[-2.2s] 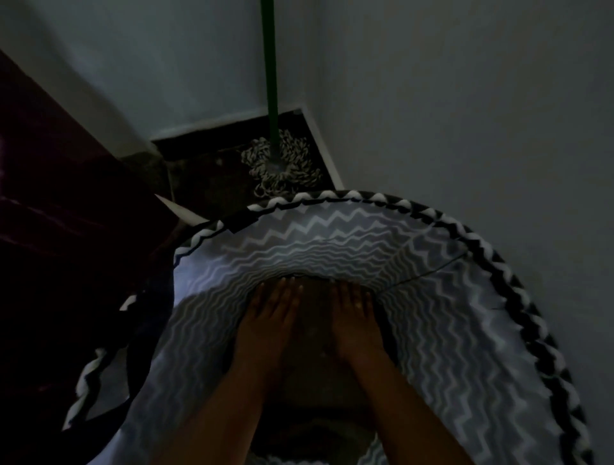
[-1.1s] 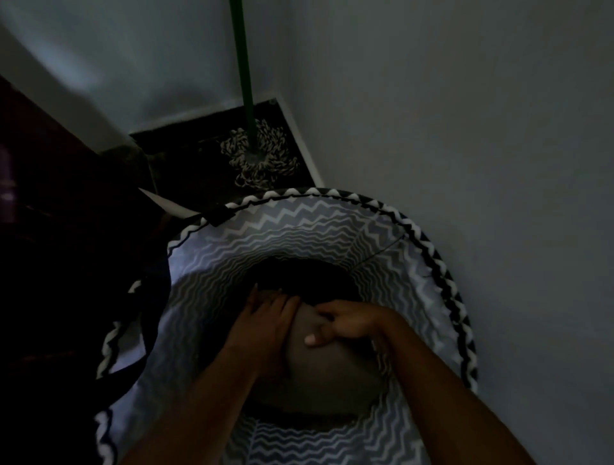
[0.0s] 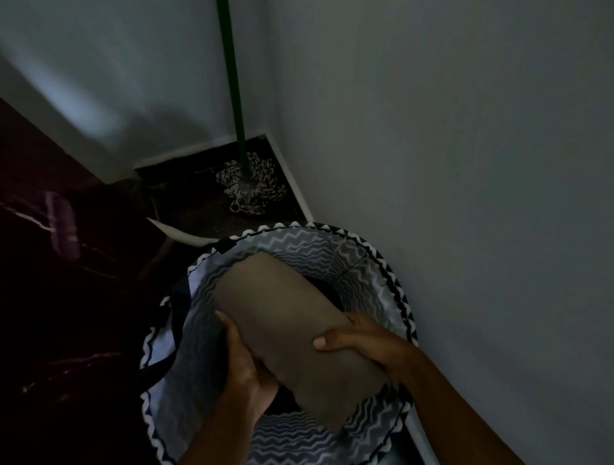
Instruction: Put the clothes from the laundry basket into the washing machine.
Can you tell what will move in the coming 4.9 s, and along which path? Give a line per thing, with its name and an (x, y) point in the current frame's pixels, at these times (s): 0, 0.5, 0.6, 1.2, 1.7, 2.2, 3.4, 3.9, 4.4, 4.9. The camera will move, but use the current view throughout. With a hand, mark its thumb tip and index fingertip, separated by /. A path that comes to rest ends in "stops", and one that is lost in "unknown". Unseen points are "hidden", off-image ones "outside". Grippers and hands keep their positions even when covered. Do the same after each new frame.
khaki folded garment: (296, 337) (301, 348) (313, 345) (308, 336) (321, 300) hidden hidden hidden hidden hidden
left hand: (227, 309)/(268, 305) (253, 296)/(254, 297) (274, 300)/(257, 258) (307, 393)/(304, 311) (318, 344)/(343, 218) unknown
right hand: (310, 351)/(309, 327) (299, 341)/(316, 309) (301, 347)/(329, 299) (306, 382)/(309, 301) (320, 364)/(356, 223) unknown

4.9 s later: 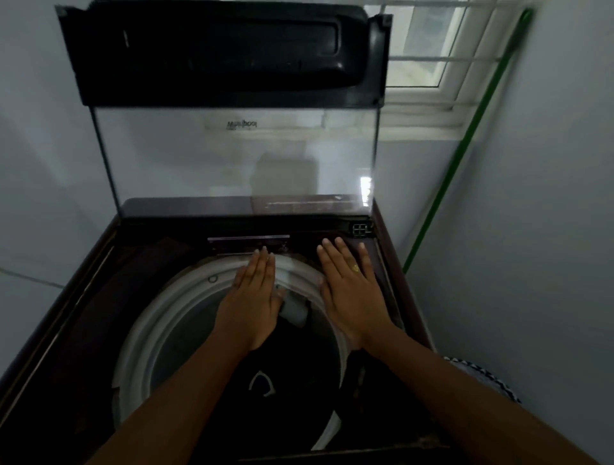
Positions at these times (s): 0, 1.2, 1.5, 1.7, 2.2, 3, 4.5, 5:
dark pinstriped garment: (506, 434) (506, 434) (506, 434) (506, 434) (506, 434) (490, 398) (543, 382) (529, 389)
left hand: (282, 289)/(272, 250) (493, 321)/(468, 291) (470, 375)/(451, 354) (467, 409)/(447, 391) (412, 430)/(415, 402) (450, 448)/(436, 412) (461, 432)/(465, 420) (455, 464)/(474, 399)
right hand: (323, 279)/(324, 254) (555, 327)/(557, 300) (532, 376)/(531, 356) (508, 408)/(504, 389) (418, 440)/(430, 409) (447, 431)/(434, 416) (471, 450)/(491, 396) (460, 455)/(468, 406)

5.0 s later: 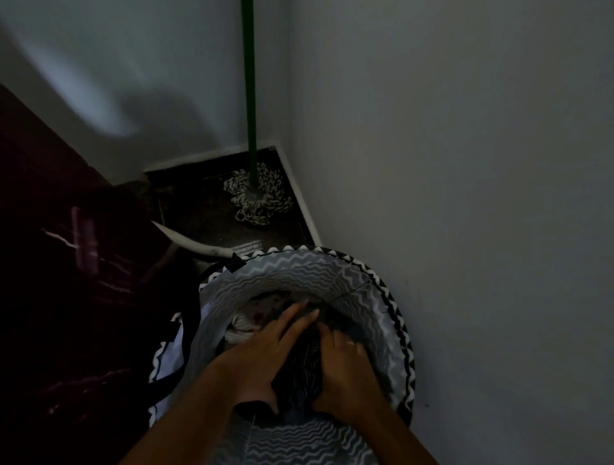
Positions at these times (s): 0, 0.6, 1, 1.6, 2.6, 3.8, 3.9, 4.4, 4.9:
dark pinstriped garment: (297, 369) (290, 371) (302, 373) (308, 373) (364, 355) hidden hidden hidden hidden
left hand: (285, 409)/(312, 308) (286, 374)/(297, 316) (298, 401)/(303, 295) (301, 401)/(313, 317) (371, 378)/(366, 249) unknown
right hand: (298, 389)/(317, 311) (284, 417)/(315, 303) (305, 396)/(319, 343) (330, 360)/(329, 337) (365, 338)/(387, 290) unknown

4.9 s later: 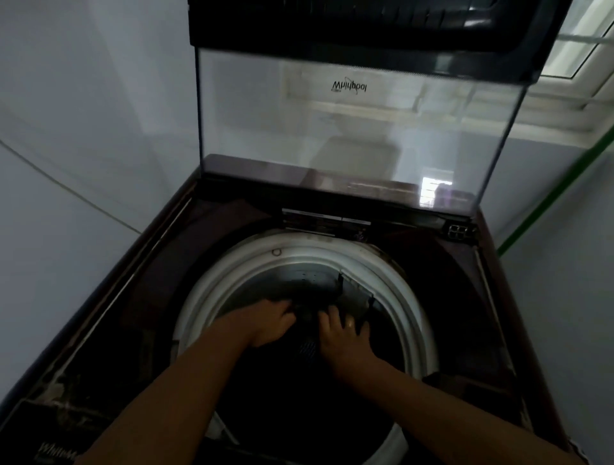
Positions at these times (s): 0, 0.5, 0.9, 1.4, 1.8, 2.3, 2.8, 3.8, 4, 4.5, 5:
pink striped floral garment: (461, 443) (461, 443) (461, 443) (461, 443) (461, 443) (461, 443) (461, 443) (448, 453) (452, 458) outside outside
left hand: (294, 312)/(295, 299) (319, 322)/(313, 280) (380, 274)/(368, 237) (587, 309)/(576, 257) outside/(609, 335) (526, 449)/(513, 415) (464, 456)/(456, 432) (449, 445)/(449, 433) (455, 453)/(445, 427) outside/(467, 456) (459, 450)/(454, 456)
right hand: (318, 339)/(320, 303) (335, 317)/(346, 288) (422, 284)/(430, 257) outside outside (574, 459)/(587, 439) (498, 462)/(507, 446) (446, 455)/(471, 433) (463, 450)/(467, 442) (474, 464)/(465, 451) outside/(469, 464)

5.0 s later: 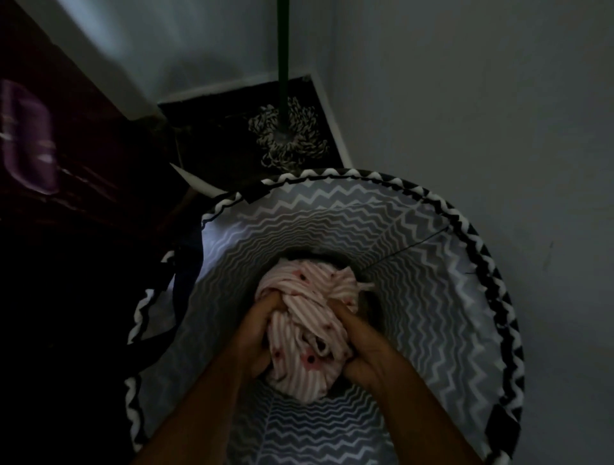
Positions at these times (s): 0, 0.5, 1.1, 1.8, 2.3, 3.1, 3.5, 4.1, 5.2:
pink striped floral garment: (307, 326) (333, 319) (332, 355) (328, 342) (334, 349) (332, 351) (350, 354) (446, 321) hidden
left hand: (287, 294)/(293, 300) (341, 350)/(353, 254) (327, 346)/(354, 306) (328, 338)/(336, 301) (327, 378)/(347, 271) (328, 351)/(337, 307) (337, 344)/(362, 287) (396, 359)/(434, 177) unknown
right hand: (324, 301)/(302, 307) (311, 328)/(340, 274) (330, 384)/(327, 308) (322, 393)/(337, 286) (315, 331)/(327, 293) (316, 398)/(325, 289) (331, 397)/(338, 295) outside unknown

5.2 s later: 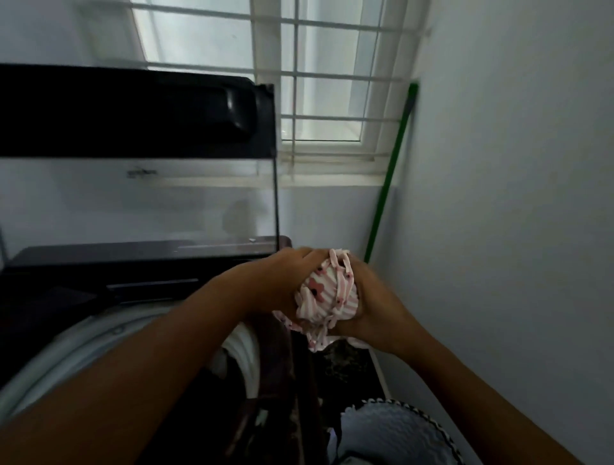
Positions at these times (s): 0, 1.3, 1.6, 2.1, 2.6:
pink striped floral garment: (326, 297) outside outside outside hidden
left hand: (320, 318)/(326, 258) outside/(133, 426) (123, 444)/(133, 396) (140, 344)/(133, 332) (277, 295)/(261, 261)
right hand: (314, 320)/(326, 252) outside/(147, 417) (142, 444)/(154, 404) (175, 347)/(192, 318) (310, 295)/(326, 260)

